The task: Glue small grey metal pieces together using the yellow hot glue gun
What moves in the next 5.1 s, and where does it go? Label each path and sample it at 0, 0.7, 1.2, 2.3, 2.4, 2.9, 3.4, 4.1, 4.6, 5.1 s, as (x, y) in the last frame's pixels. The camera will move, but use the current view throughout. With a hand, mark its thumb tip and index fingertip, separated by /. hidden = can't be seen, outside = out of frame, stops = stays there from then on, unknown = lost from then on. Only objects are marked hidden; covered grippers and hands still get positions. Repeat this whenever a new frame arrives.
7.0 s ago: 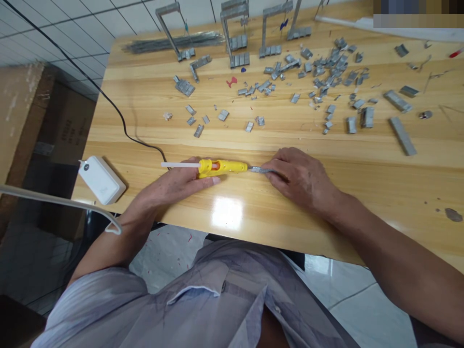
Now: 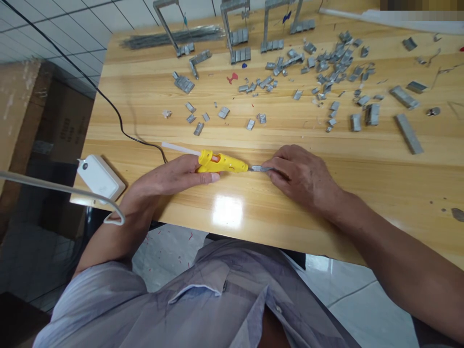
yellow hot glue gun: (220, 162) (219, 157) (146, 96) (159, 130) (162, 130) (167, 138) (153, 129) (161, 130) (208, 165) (218, 163)
left hand: (218, 180)/(215, 178) (220, 177)/(206, 184) (150, 118)/(155, 115) (146, 143)/(150, 133) (150, 143)/(154, 134) (146, 147)/(158, 140) (155, 143)/(157, 145) (151, 145)/(154, 139) (204, 178)/(202, 180) (216, 176)/(211, 180)

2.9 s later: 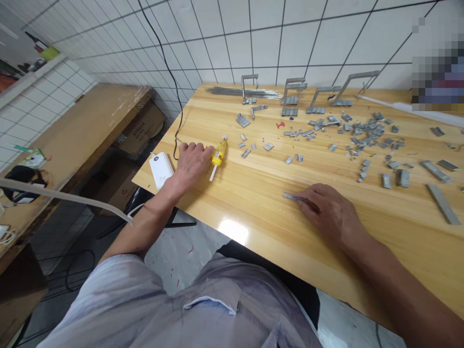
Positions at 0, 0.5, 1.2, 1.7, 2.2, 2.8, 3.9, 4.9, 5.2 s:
yellow hot glue gun: (219, 154) (213, 145) (217, 148) (250, 182) (258, 182) (261, 182) (261, 180) (260, 185) (262, 188)
left hand: (204, 156)/(211, 153) (211, 156)/(210, 157) (207, 156)/(209, 152) (247, 191)/(240, 192) (256, 192)/(247, 194) (259, 192)/(258, 194) (260, 189)/(260, 190) (257, 196)/(250, 198) (263, 197)/(249, 201)

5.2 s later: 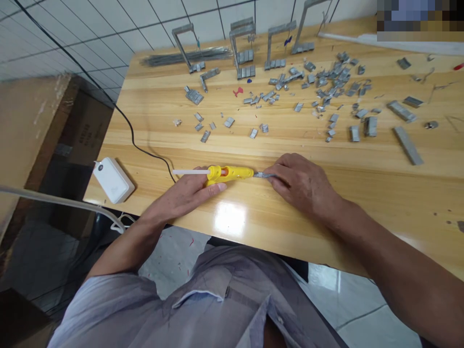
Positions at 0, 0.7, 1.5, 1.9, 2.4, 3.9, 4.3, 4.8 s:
yellow hot glue gun: (228, 173) (226, 175) (223, 167) (226, 163) (227, 158) (156, 119) (167, 137) (177, 138)
left hand: (228, 184)/(219, 190) (225, 186)/(222, 188) (221, 181)/(224, 179) (224, 177)/(216, 184) (228, 172)/(213, 180) (160, 129)/(155, 138) (163, 150)/(167, 145) (172, 152)/(171, 134)

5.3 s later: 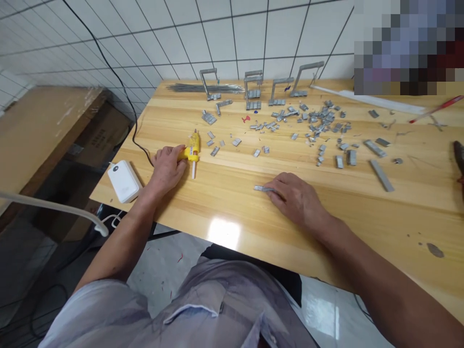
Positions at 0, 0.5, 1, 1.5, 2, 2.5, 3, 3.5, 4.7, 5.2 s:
small grey metal piece: hidden hidden hidden hidden (357, 144) (357, 140) (284, 179) (259, 182) (268, 170) (268, 167)
left hand: (183, 162)/(185, 148) (229, 159)/(230, 163) (251, 167)/(242, 170) (249, 164)/(247, 172) (251, 166)/(248, 174) (251, 166)/(249, 173) (251, 176)/(251, 177) (258, 183)/(257, 181) (205, 151)/(209, 141) (188, 157)/(186, 138)
right hand: (270, 189)/(264, 189) (273, 186)/(270, 184) (349, 143)/(344, 144) (352, 131)/(345, 135) (368, 144)/(359, 146) (354, 140)/(356, 145) (281, 177)/(288, 185) (262, 183)/(259, 186) (273, 169)/(269, 174) (274, 167)/(269, 171)

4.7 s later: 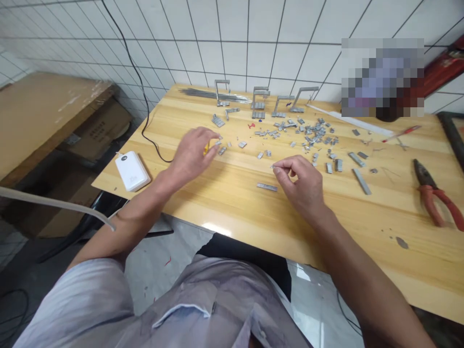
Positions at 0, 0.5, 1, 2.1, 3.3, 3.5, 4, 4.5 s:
yellow hot glue gun: (207, 148) (203, 147) (203, 147) (231, 132) (245, 168) stops
small grey metal piece: (273, 167) (272, 166) (271, 168) (276, 143) (272, 151) stops
left hand: (218, 147)/(221, 140) (196, 154)/(196, 137) (186, 149)/(186, 150) (231, 143)/(229, 146) (244, 167)/(248, 163) stops
right hand: (278, 167)/(274, 171) (277, 166)/(273, 170) (275, 168)/(272, 171) (277, 144)/(277, 146) (270, 154)/(274, 155) stops

